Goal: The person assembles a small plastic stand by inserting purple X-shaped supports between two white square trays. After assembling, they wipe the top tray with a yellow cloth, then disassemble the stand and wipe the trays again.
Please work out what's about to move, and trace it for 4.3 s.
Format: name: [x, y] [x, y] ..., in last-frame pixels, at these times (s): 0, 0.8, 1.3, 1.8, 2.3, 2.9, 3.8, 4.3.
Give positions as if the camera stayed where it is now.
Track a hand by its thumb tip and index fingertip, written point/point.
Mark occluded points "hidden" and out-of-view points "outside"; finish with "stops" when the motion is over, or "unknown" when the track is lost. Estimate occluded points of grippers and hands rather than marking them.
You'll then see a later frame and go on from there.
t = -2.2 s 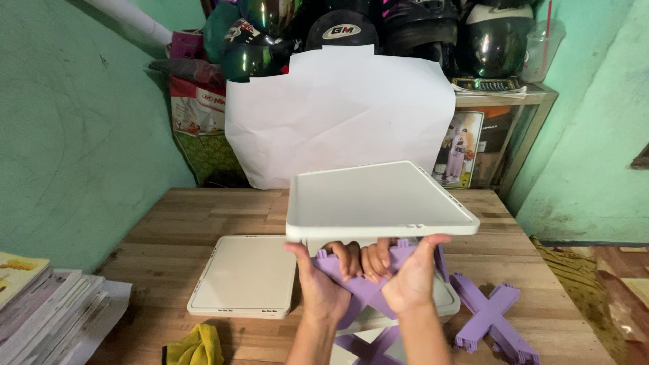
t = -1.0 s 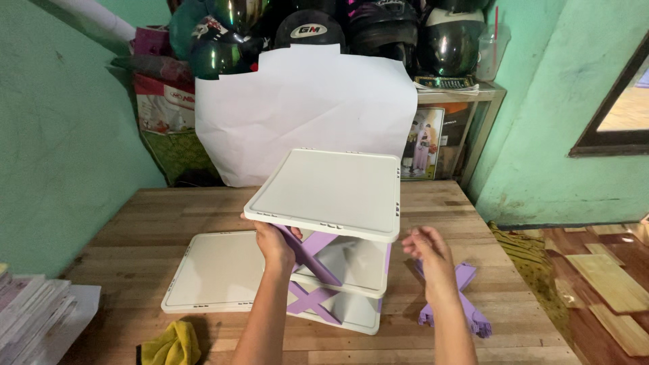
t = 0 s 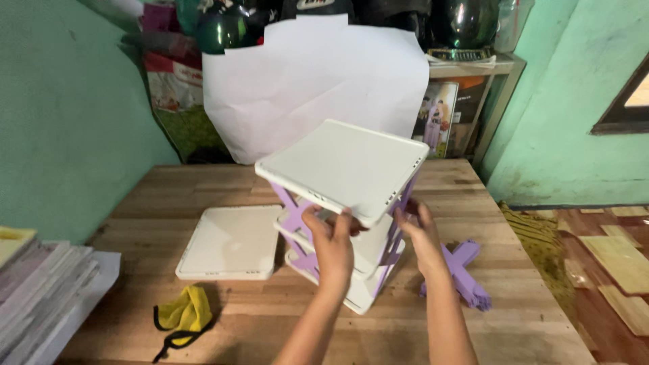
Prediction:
white square tray: [345, 167] [362, 171] [360, 169] [359, 169] [352, 165] [349, 169] [352, 170] [349, 163]
white and purple stand base: [343, 253] [355, 259] [352, 253] [351, 256] [347, 259] [346, 261] [351, 260] [349, 253]
purple X-shaped support: [294, 215] [307, 228] [304, 221] [302, 219] hidden hidden hidden hidden
purple X-shaped support: [402, 208] [374, 241] [370, 241] [368, 244] [340, 237] [324, 236] [312, 223] [304, 225]
purple X-shaped support: hidden hidden hidden hidden [401, 227] [402, 224] [409, 210] [368, 234]
left hand: [346, 209]/[328, 207] [343, 215]/[351, 214] [334, 203]/[342, 211] [332, 202]/[339, 214] [304, 189]/[309, 204] [289, 190]/[301, 196] [344, 227]/[314, 203] [285, 204]/[280, 167]
right hand: [397, 212]/[405, 199] [415, 204]/[393, 201] [408, 205]/[390, 206] [405, 206]/[388, 205] [454, 205]/[427, 198] [411, 207]/[420, 188] [419, 203]/[418, 195] [371, 229]/[374, 231]

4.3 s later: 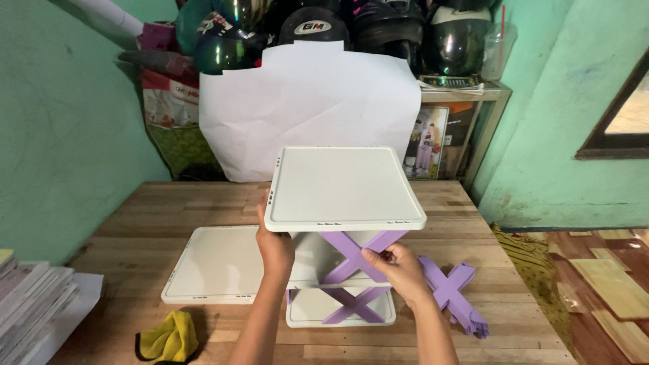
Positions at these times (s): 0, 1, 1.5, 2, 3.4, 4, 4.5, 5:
white square tray: [342, 186] [339, 188] [336, 187] [306, 145] [222, 259] stops
white and purple stand base: [341, 279] [336, 279] [335, 282] [343, 277] [333, 264] [331, 265] [334, 265] [338, 264]
purple X-shaped support: hidden hidden hidden hidden [322, 182] [322, 182] [341, 183] [349, 183]
purple X-shaped support: [295, 248] [278, 251] [275, 251] hidden [267, 215] [267, 215] [276, 217] [277, 217]
left hand: [276, 226]/[271, 189] [319, 225]/[332, 228] [317, 220]/[328, 226] [275, 202]/[272, 201] [197, 288]/[206, 296] [212, 276]/[207, 281] [313, 281]/[307, 269] [343, 281]/[328, 270]
right hand: [364, 253]/[367, 255] [410, 226]/[385, 228] [399, 219]/[382, 230] [397, 225]/[394, 212] [299, 292]/[296, 277] [296, 294]/[295, 277] [374, 282]/[388, 266] [365, 283]/[384, 269]

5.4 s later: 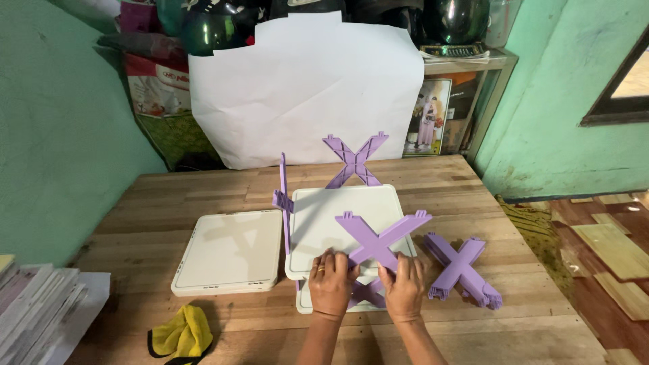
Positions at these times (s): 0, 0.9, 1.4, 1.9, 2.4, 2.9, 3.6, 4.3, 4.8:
purple X-shaped support: [375, 245] [373, 246] [374, 246] [351, 234] [371, 223] [471, 223] [461, 261] [464, 261] [454, 263]
left hand: [359, 259]/[340, 258] [358, 262]/[338, 258] [359, 266]/[339, 258] [354, 254]/[358, 249] [362, 258]/[343, 240] [457, 261]/[441, 241] [452, 291]/[437, 280] [460, 281]/[441, 260] [343, 246]/[338, 229]
right hand: [378, 264]/[397, 254] [373, 265]/[394, 259] [381, 268]/[391, 256] [390, 257]/[388, 262] [409, 244]/[397, 248] [488, 256]/[489, 257] [480, 293]/[493, 281] [476, 281]/[494, 270] [386, 253]/[389, 240]

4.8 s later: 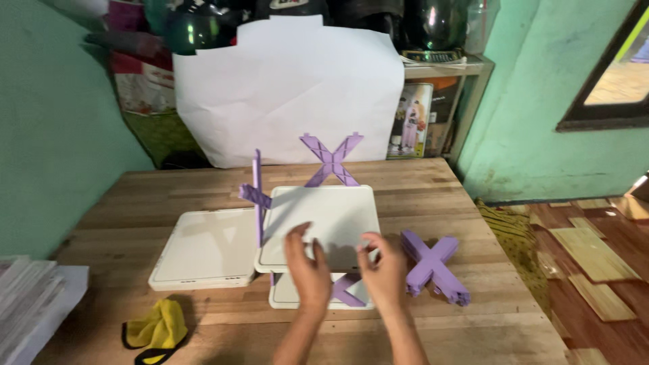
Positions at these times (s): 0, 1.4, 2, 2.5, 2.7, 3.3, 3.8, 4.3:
purple X-shaped support: [332, 162] [267, 177] [264, 184] stops
purple X-shaped support: [258, 198] [315, 232] [320, 234] stops
left hand: [316, 243]/[311, 227] [331, 257]/[327, 249] [310, 258]/[290, 242] [310, 255]/[293, 245] [310, 254]/[293, 246] [311, 254]/[293, 249] [310, 258]/[290, 249] [293, 255]/[290, 246]
right hand: [358, 251]/[361, 239] [354, 262]/[361, 233] [329, 255]/[349, 238] [333, 255]/[351, 243] [332, 255]/[350, 247] [331, 256]/[350, 247] [332, 259]/[350, 245] [305, 266]/[318, 251]

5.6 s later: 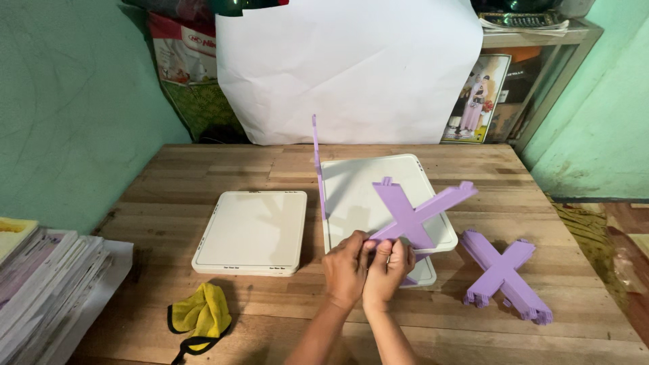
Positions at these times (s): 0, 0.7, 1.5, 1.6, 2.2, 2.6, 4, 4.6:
purple X-shaped support: [318, 167] [318, 167] [318, 167] [318, 167] [318, 167] [318, 167] [317, 172] [344, 200]
purple X-shaped support: [410, 220] [403, 220] [402, 202] [409, 201] [532, 243] [511, 264] [501, 265] [501, 265]
left hand: [369, 242]/[364, 241] [404, 239]/[384, 219] [399, 235]/[384, 225] [402, 236]/[387, 229] [511, 278]/[499, 249] [497, 292]/[484, 269] [363, 251]/[349, 234] [423, 282]/[423, 259]
right hand: [383, 238]/[380, 246] [424, 238]/[429, 227] [447, 227]/[434, 224] [455, 228]/[437, 231] [543, 284]/[556, 272] [524, 301]/[541, 290] [373, 259]/[380, 246] [430, 240]/[433, 228]

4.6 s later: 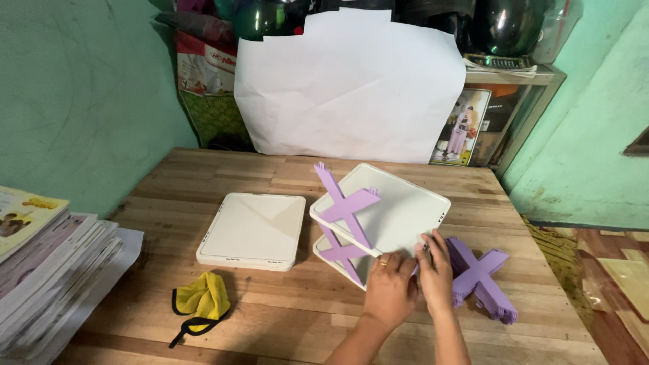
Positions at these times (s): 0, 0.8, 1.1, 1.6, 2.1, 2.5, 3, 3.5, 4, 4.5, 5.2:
white and purple stand base: [377, 225] [381, 227] [385, 229] [387, 230] [387, 231] [389, 237] [387, 233] stops
purple X-shaped support: [345, 208] [363, 216] [377, 226] [383, 230] [383, 234] [379, 231] [402, 221] [529, 246] [493, 274] [486, 273] [491, 271]
left hand: [412, 282]/[413, 261] [351, 241]/[338, 217] [367, 246]/[352, 232] [369, 247]/[352, 234] [372, 245]/[354, 238] [372, 242]/[354, 234] [388, 245]/[373, 229] [510, 276]/[494, 259] [479, 296]/[462, 277] [477, 298]/[460, 275] [388, 276]/[373, 269]
right hand: [419, 247]/[422, 237] [412, 263]/[420, 242] [392, 255]/[407, 238] [387, 248]/[407, 238] [389, 247]/[408, 241] [389, 244]/[410, 240] [410, 243]/[432, 235] [532, 283]/[547, 286] [504, 302]/[523, 307] [493, 300]/[518, 302] [410, 269]/[412, 260]

